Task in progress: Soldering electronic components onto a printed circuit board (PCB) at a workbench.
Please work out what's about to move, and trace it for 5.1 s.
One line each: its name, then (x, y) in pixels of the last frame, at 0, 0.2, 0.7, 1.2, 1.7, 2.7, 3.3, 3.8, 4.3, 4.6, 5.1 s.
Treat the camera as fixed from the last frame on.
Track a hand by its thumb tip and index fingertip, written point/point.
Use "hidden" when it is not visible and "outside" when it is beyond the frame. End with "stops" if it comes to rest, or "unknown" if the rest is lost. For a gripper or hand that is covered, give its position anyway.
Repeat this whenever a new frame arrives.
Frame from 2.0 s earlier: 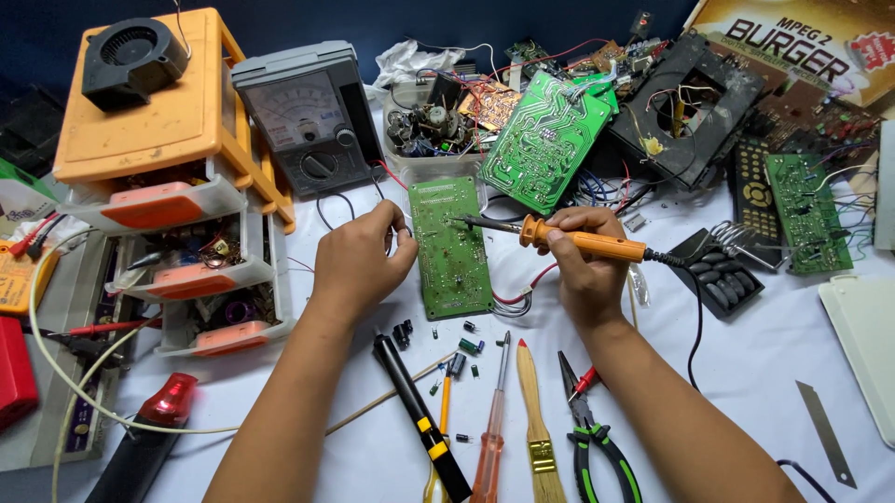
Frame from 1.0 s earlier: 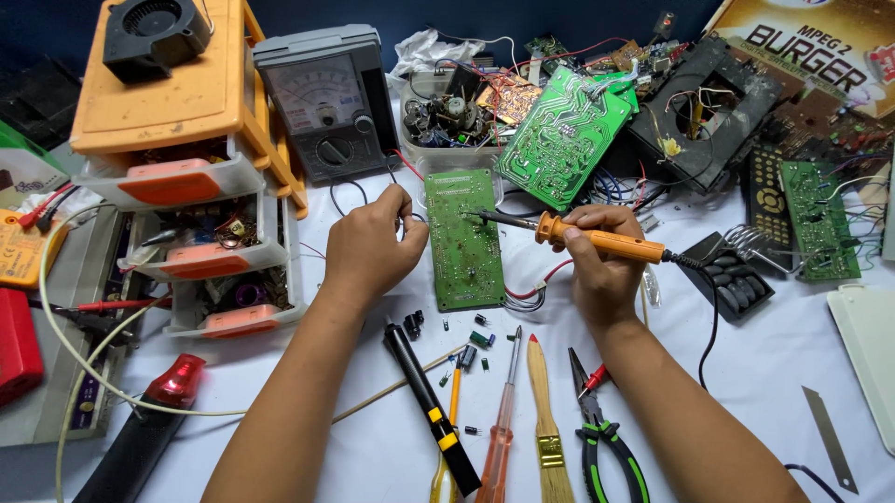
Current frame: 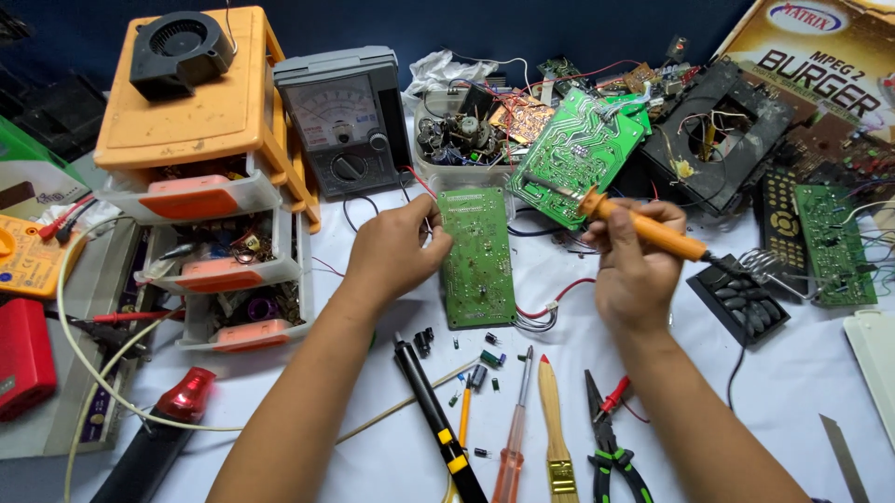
orange soldering iron: (622, 218) (662, 174) (732, 29) (617, 186) (601, 209) (590, 212) stops
right hand: (619, 208)/(643, 206) (656, 171)/(693, 172) (724, 34)/(766, 24) (628, 165)/(651, 158) (610, 198)/(638, 192) (600, 196)/(630, 194) (597, 198)/(626, 196) (597, 198)/(623, 197) stops

